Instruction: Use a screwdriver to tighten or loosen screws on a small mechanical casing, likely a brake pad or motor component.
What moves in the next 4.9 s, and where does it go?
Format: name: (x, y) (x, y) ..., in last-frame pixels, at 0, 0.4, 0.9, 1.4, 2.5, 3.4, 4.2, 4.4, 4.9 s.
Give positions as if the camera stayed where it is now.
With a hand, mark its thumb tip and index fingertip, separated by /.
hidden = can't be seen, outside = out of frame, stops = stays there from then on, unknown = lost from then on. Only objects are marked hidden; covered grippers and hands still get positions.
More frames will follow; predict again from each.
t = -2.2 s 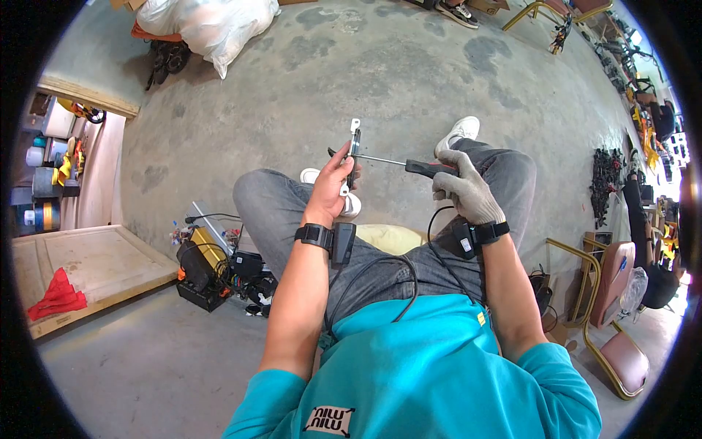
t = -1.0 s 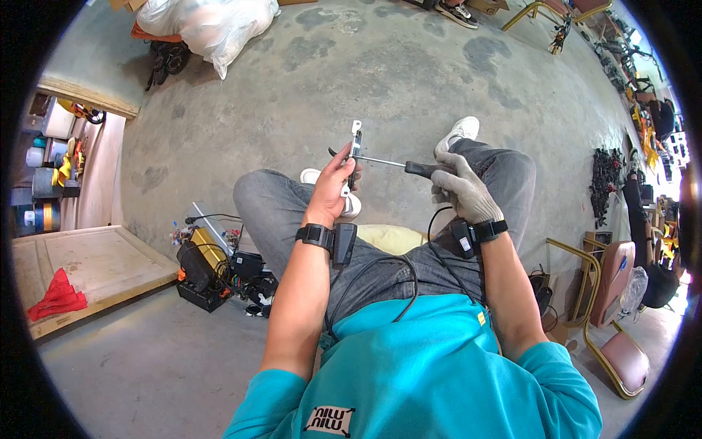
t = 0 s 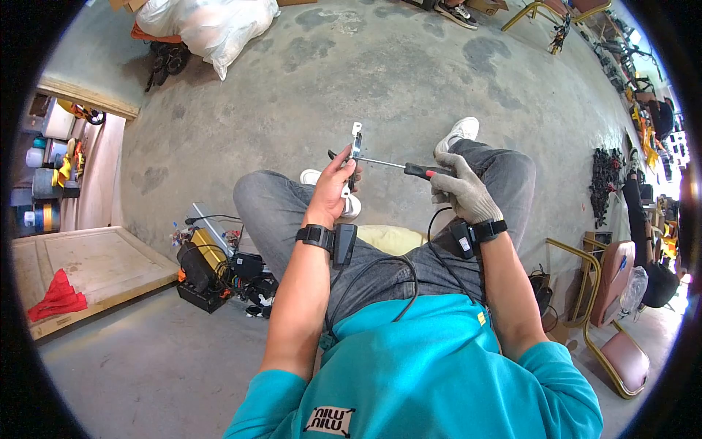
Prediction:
black oval casing with metal brackets: (355, 158) (356, 159) (357, 159) (356, 168) (381, 172) (347, 173) stops
screwdriver with black and red handle: (408, 168) (409, 168) (409, 170) (438, 139) (414, 164) (397, 172) (386, 165) (386, 164) (388, 148)
left hand: (350, 161)/(350, 147) (350, 161)/(351, 148) (350, 161)/(350, 148) (349, 163)/(353, 158) (358, 157)/(370, 154) (345, 168)/(327, 154) (356, 170)/(360, 171) (354, 169)/(358, 171) (351, 165)/(354, 164)
right hand: (438, 167)/(432, 167) (439, 165)/(433, 171) (439, 164)/(432, 167) (444, 163)/(439, 161) (397, 188)/(392, 186) (396, 175)/(403, 185) (384, 164)/(391, 175) (384, 168)/(392, 175) (396, 153)/(397, 160)

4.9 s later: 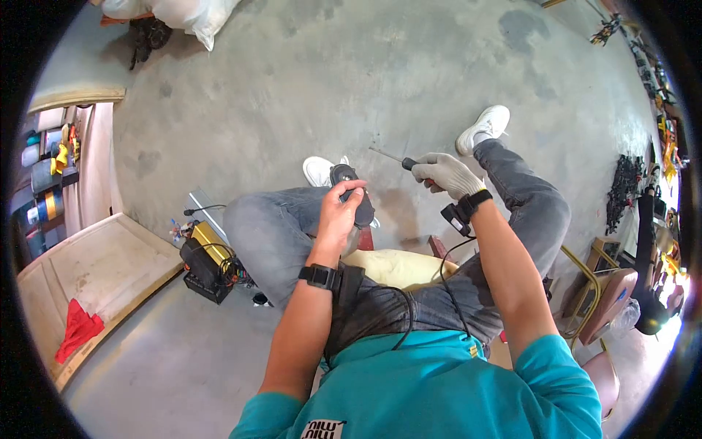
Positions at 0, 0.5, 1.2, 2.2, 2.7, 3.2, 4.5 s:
black oval casing with metal brackets: (353, 195) (353, 204) (365, 214) (361, 211) (359, 208) (356, 207) (352, 204)
screwdriver with black and red handle: (406, 162) (421, 229) (430, 246) (428, 247) (427, 247) (427, 235) (434, 216)
left hand: (360, 187)/(364, 183) (341, 191)/(357, 184) (354, 199)/(368, 196) (354, 199)/(359, 200) (354, 199)/(359, 197) (355, 197)/(358, 195) (348, 206)/(346, 182)
right hand: (415, 172)/(415, 176) (440, 247)/(434, 244) (449, 262)/(440, 259) (445, 265)/(438, 264) (446, 262)/(439, 261) (459, 250)/(450, 230) (462, 236)/(459, 212)

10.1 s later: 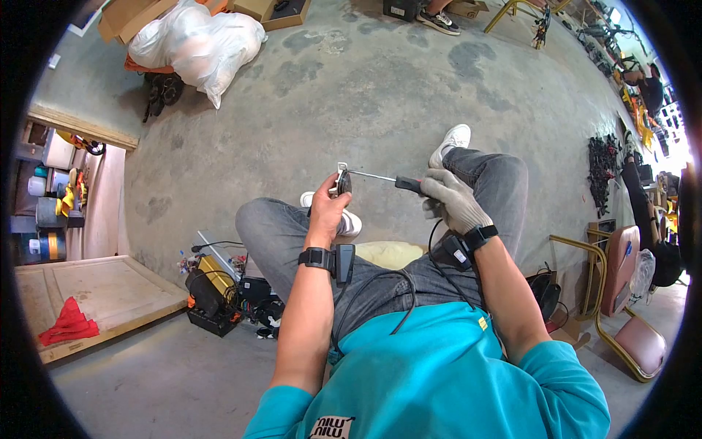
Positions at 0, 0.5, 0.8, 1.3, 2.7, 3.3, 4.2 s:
screwdriver with black and red handle: (398, 182) (398, 181) (398, 182) (399, 183) (378, 176) (379, 167) (386, 188)
right hand: (424, 184)/(422, 180) (424, 183)/(425, 175) (424, 181)/(422, 178) (423, 178)/(417, 191) (379, 177)/(386, 181) (385, 166)/(387, 172) (410, 200)/(404, 187)

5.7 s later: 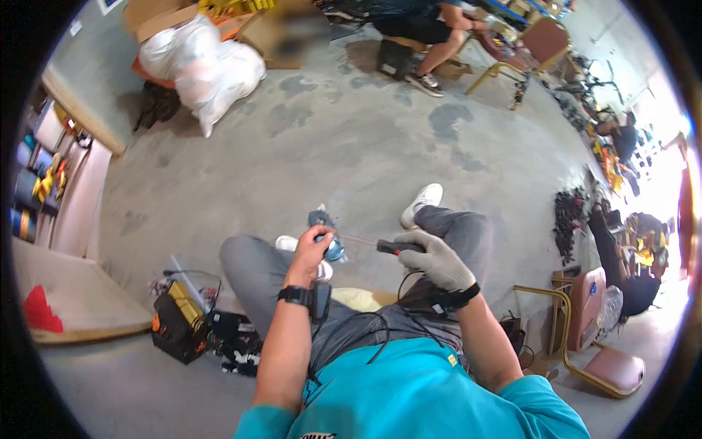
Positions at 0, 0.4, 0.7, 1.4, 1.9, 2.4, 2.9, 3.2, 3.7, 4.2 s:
black oval casing with metal brackets: (327, 235) (332, 237) (329, 240) (333, 241) (325, 236) (328, 223) (331, 220) (336, 223) stops
screwdriver with black and red handle: (382, 246) (392, 243) (389, 243) (392, 242) (396, 238) (397, 225) (394, 221) stops
left hand: (333, 230)/(335, 230) (335, 236)/(336, 236) (332, 233)/(334, 235) (333, 234)/(334, 235) (325, 233)/(306, 210) (326, 223)/(327, 207) (311, 214)/(331, 204) (321, 217)/(333, 207) (331, 223)/(337, 211) (333, 226)/(335, 209)
right hand: (406, 254)/(400, 243) (413, 249)/(414, 237) (410, 248)/(413, 236) (411, 247)/(412, 235) (416, 242)/(411, 236) (423, 233)/(420, 222) stops

